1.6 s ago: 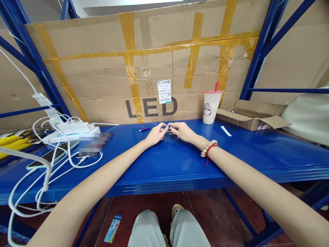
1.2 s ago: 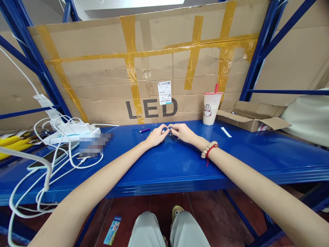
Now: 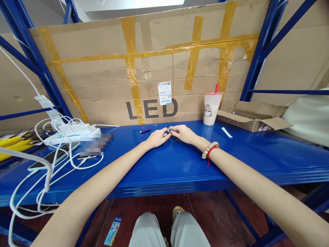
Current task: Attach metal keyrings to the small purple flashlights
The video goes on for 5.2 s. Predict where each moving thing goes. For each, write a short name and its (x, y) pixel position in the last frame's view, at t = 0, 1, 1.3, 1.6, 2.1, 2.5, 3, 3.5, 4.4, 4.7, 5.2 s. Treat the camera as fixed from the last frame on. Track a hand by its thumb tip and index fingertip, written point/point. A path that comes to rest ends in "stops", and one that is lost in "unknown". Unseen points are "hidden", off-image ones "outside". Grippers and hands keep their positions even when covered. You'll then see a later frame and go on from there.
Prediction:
right hand: (171, 132)/(171, 135) (177, 132)/(176, 136) (176, 133)/(172, 134) (175, 136)/(170, 132) (172, 135)/(174, 131) (175, 135)/(176, 133) (173, 135)/(173, 135) (175, 132)/(175, 131) (178, 134)/(177, 134) stops

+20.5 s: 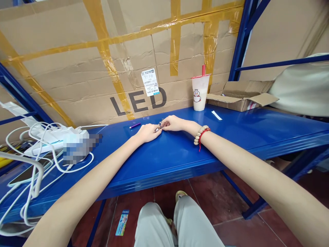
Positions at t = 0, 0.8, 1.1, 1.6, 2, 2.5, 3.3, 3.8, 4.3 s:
left hand: (161, 130)/(159, 133) (161, 129)/(159, 132) (161, 129)/(160, 133) (162, 129)/(159, 133) (156, 117)/(153, 125) (157, 120)/(153, 126) (160, 124)/(157, 132) (156, 118)/(159, 121) (157, 118)/(158, 125)
right hand: (164, 128)/(161, 128) (164, 129)/(161, 128) (164, 128)/(161, 128) (164, 128)/(162, 128) (162, 125)/(162, 125) (161, 121)/(160, 120) (161, 123)/(161, 123) (158, 119)/(156, 119) (158, 118)/(157, 117)

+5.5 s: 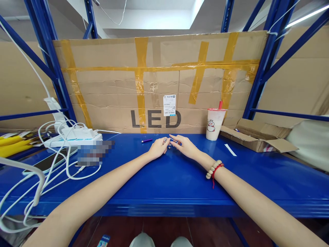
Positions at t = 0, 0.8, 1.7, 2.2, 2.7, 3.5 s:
small purple flashlight: (176, 143) (176, 145) (181, 149) (178, 147) stops
left hand: (171, 138)/(168, 146) (170, 139)/(167, 147) (173, 139)/(173, 138) (173, 140)/(174, 140) unknown
right hand: (172, 142)/(168, 136) (170, 146)/(174, 152) (175, 137)/(174, 140) (174, 138)/(172, 141) (173, 139)/(173, 143) (173, 137)/(169, 138)

